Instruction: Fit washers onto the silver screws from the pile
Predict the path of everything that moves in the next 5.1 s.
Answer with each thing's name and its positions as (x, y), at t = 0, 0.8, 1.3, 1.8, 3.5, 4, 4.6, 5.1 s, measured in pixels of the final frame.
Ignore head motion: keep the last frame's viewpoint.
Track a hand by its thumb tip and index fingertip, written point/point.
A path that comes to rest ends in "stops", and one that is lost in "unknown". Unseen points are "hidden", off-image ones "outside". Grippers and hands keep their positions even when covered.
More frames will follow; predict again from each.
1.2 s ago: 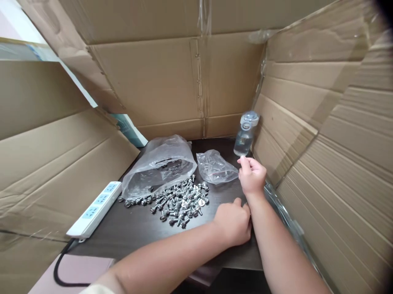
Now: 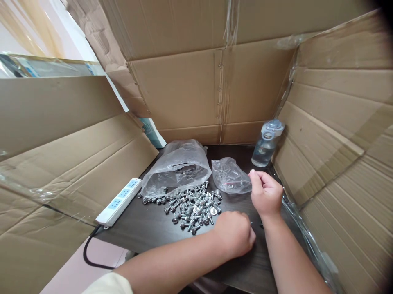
silver screw with washer: hidden (198, 220) (190, 208) (183, 197) (183, 189) (185, 192) (170, 181) (190, 185)
small silver washer: hidden hidden hidden hidden hidden hidden (183, 174) (197, 180)
left hand: (251, 229)/(245, 228) (199, 222)/(201, 222) (185, 213)/(188, 214) (181, 201)/(184, 200) (180, 188)/(186, 188) (181, 189)/(188, 190) (169, 180)/(173, 184) (187, 184)/(189, 184)
right hand: (252, 172)/(248, 179) (199, 184)/(194, 184) unknown

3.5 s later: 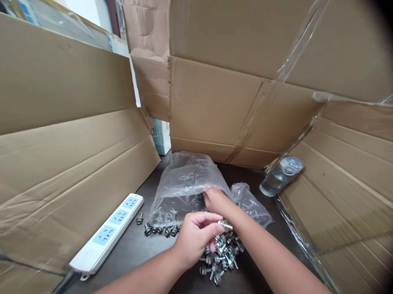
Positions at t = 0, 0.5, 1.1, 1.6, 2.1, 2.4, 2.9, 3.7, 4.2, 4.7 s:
silver screw with washer: (225, 225) (228, 229) (211, 213) (224, 217) (225, 219) (225, 220) (224, 220) (226, 220) (226, 220) (228, 225)
small silver washer: hidden hidden (210, 199) (234, 212) (231, 220) (232, 222) (230, 221) (232, 221) (230, 221) (234, 227)
left hand: (227, 225)/(223, 222) (227, 226)/(226, 224) (213, 212)/(212, 216) (225, 217)/(219, 213) (226, 222)/(225, 217) (222, 222)/(223, 220) (225, 221)/(223, 218) (225, 223)/(225, 219) (227, 224)/(226, 221) (227, 227)/(226, 222)

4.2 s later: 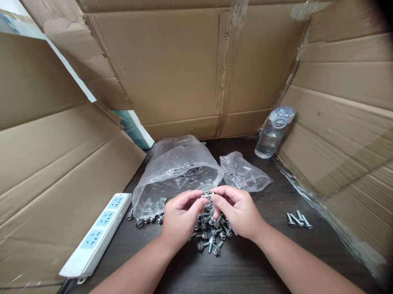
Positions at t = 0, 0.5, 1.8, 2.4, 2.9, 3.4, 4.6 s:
small silver washer: (211, 195) (217, 201) (214, 195) (212, 195) (212, 196) (211, 196) (212, 199)
right hand: (211, 195)/(209, 197) (217, 189)/(213, 200) (215, 190)/(210, 193) (212, 195)/(209, 193) (212, 196)/(209, 194) (211, 198)/(210, 199) (211, 201)/(204, 196)

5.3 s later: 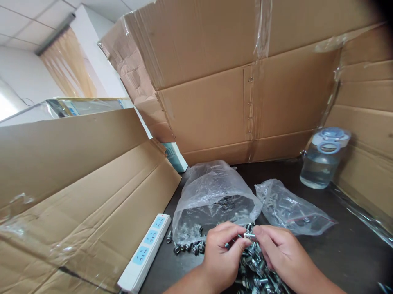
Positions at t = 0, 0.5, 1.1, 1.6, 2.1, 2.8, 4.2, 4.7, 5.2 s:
silver screw with washer: (249, 235) (247, 227) (251, 230) (248, 229) (250, 228) (253, 231) (247, 225) (248, 230) (250, 232)
small silver washer: (254, 235) (251, 227) (257, 230) (252, 229) (254, 229) (257, 231) (251, 226) (252, 230) (255, 233)
left hand: (250, 239)/(253, 238) (246, 230)/(249, 229) (249, 234)/(252, 233) (248, 234)/(249, 233) (251, 232)/(250, 228) (254, 236)/(251, 229) (250, 231)/(247, 225) (248, 235)/(249, 231) (249, 235)/(249, 231)
right hand: (254, 229)/(263, 256) (253, 230)/(246, 228) (260, 220)/(254, 231) (252, 231)/(248, 232) (252, 235)/(248, 226) (257, 220)/(256, 237) (254, 230)/(250, 226) (254, 231)/(253, 234) (258, 220)/(262, 243)

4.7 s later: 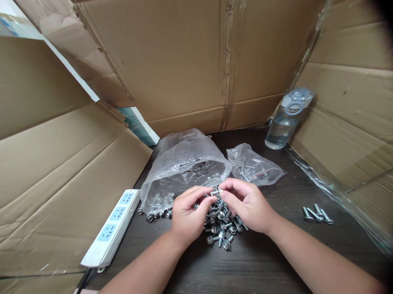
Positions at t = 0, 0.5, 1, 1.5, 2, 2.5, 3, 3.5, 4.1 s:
right hand: (220, 192)/(219, 195) (224, 182)/(226, 201) (220, 195)/(218, 191) (220, 196)/(219, 194) (223, 187)/(222, 192) (220, 196)/(216, 191) (221, 187)/(227, 205) (219, 197)/(215, 189) (220, 192)/(225, 205)

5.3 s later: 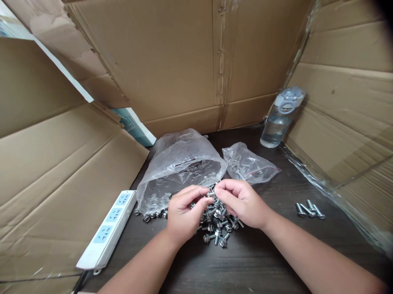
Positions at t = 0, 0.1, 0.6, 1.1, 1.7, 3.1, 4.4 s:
right hand: (213, 190)/(215, 200) (215, 188)/(220, 202) (219, 180)/(219, 195) (214, 194)/(211, 191) (214, 186)/(221, 203) (215, 184)/(219, 197) (216, 186)/(213, 190)

